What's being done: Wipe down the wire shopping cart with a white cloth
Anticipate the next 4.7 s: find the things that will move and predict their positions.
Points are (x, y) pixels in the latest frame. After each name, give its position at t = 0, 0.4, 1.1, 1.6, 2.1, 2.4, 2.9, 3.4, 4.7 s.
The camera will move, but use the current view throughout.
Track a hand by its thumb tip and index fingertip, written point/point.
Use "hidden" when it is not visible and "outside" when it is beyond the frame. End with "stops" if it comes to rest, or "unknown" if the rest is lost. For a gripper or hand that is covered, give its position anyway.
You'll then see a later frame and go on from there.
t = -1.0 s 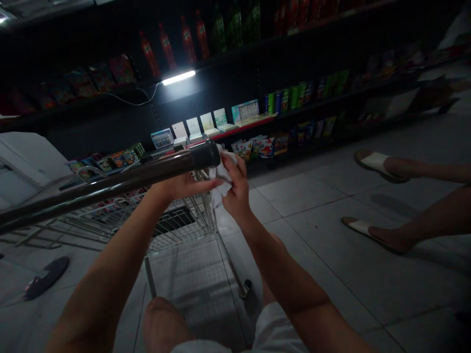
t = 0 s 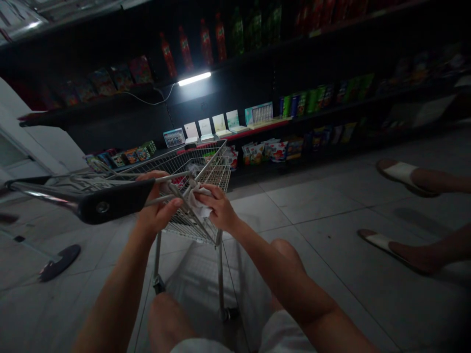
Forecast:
wire shopping cart: (180, 191) (183, 192) (174, 197) (179, 198) (180, 197) (178, 197) (174, 199) (171, 201) (168, 207)
white cloth: (196, 200) (173, 197) (190, 220) (191, 241) (200, 246) (198, 221) (201, 222) (193, 224) (187, 204)
left hand: (176, 196)/(170, 183) (142, 192)/(150, 190) (116, 232)/(116, 213) (194, 182)/(182, 181) (178, 185)/(175, 188) (178, 187)/(170, 189) (169, 191)/(162, 195) (160, 201)/(156, 198) (149, 204)/(140, 209)
right hand: (206, 204)/(192, 195) (181, 204)/(167, 189) (197, 232)/(185, 218) (201, 250)/(188, 241) (207, 248)/(197, 241) (203, 232)/(194, 219) (205, 230)/(197, 218) (197, 230)/(186, 222) (193, 212)/(181, 200)

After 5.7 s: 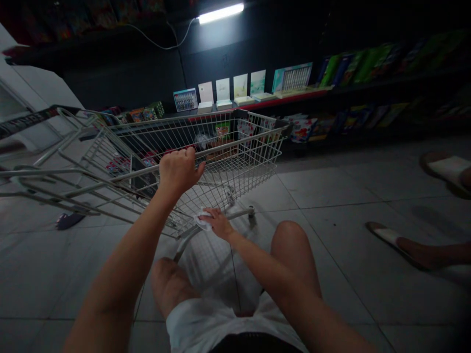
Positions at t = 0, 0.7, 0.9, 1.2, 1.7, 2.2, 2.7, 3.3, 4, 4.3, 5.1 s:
white cloth: (203, 220) (206, 188) (210, 184) (204, 155) (225, 174) (221, 171) (238, 181) (230, 192) (246, 188) (258, 167) (269, 157)
left hand: (203, 161)/(191, 158) (179, 161)/(178, 164) (177, 162)/(176, 165) (176, 163)/(173, 167) (183, 162)/(176, 165) (177, 166)/(166, 168) (195, 158)/(183, 158) (228, 163)/(210, 158) (229, 163)/(210, 158) (228, 164)/(210, 159) (226, 166)/(209, 159)
right hand: (208, 220)/(199, 217) (215, 193)/(202, 184) (214, 190)/(203, 178) (210, 159)/(203, 147) (231, 184)/(224, 171) (225, 181)/(213, 171) (239, 192)/(230, 180) (223, 194)/(225, 182) (248, 196)/(239, 185) (255, 175)/(249, 165) (262, 168)/(260, 155)

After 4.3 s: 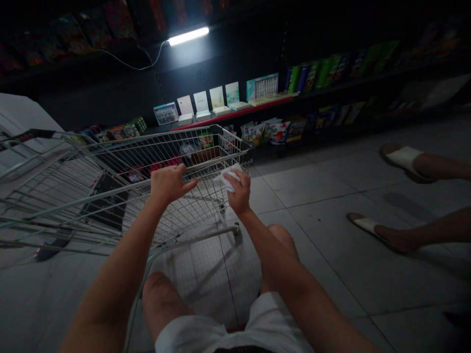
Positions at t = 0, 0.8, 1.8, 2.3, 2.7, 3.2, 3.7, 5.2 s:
wire shopping cart: (147, 190) (143, 192) (150, 187) (149, 186) (148, 186) (143, 188) (139, 193) (130, 194)
white cloth: (231, 177) (239, 167) (227, 205) (222, 203) (213, 189) (194, 163) (184, 173) (221, 179)
left hand: (198, 180)/(182, 175) (197, 181)/(181, 176) (189, 169)/(180, 175) (190, 169)/(182, 175) (190, 168)/(181, 175) (187, 172)/(179, 177) (180, 179)/(175, 177) (211, 183)/(205, 185)
right hand: (229, 186)/(223, 177) (235, 178)/(231, 166) (229, 208)/(223, 201) (222, 206)/(220, 200) unknown

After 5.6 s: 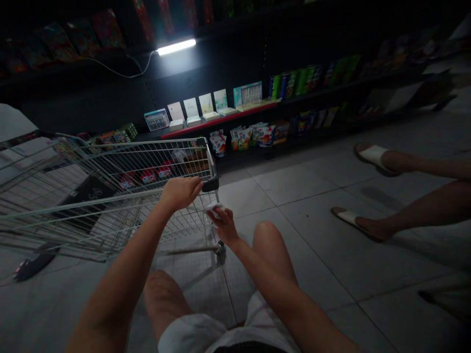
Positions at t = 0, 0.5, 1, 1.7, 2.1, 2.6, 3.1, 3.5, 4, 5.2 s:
wire shopping cart: (125, 198) (123, 205) (118, 207) (124, 205) (115, 209) (111, 210) (130, 199) (138, 190) (150, 185) (146, 189)
white cloth: (213, 209) (220, 220) (212, 220) (203, 179) (200, 180) (204, 177) (188, 208) (210, 182) (225, 179) (211, 223)
left hand: (203, 184)/(195, 188) (202, 188)/(192, 195) (190, 200)/(180, 207) (198, 212)/(188, 212) (188, 236)/(177, 235) (174, 251)/(165, 248) (176, 220)/(164, 229) (169, 218)/(158, 228) stops
right hand: (220, 225)/(207, 216) (228, 224)/(218, 217) (213, 228)/(209, 215) (204, 181)/(193, 181) (205, 182)/(193, 183) (209, 177)/(199, 176) (190, 232)/(183, 218) (204, 199)/(205, 181) (223, 189)/(220, 179) (216, 223)/(208, 225)

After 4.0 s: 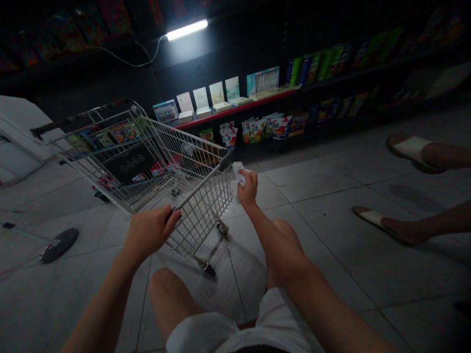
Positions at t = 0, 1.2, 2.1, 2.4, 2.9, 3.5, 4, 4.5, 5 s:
wire shopping cart: (160, 179) (157, 184) (160, 182) (161, 180) (157, 186) (155, 185) (154, 188) (155, 193) (152, 199)
white cloth: (238, 174) (222, 219) (236, 206) (224, 228) (199, 272) (208, 175) (214, 169) (223, 179) (198, 208)
left hand: (179, 213)/(167, 225) (181, 213)/(169, 223) (183, 211)/(171, 222) (184, 211)/(171, 221) (182, 216)/(171, 220) (183, 221)/(173, 222) (174, 232)/(162, 236) (163, 246)/(147, 253) (119, 266)/(105, 269)
right hand: (236, 185)/(234, 173) (227, 219)/(220, 221) (238, 209)/(239, 197) unknown

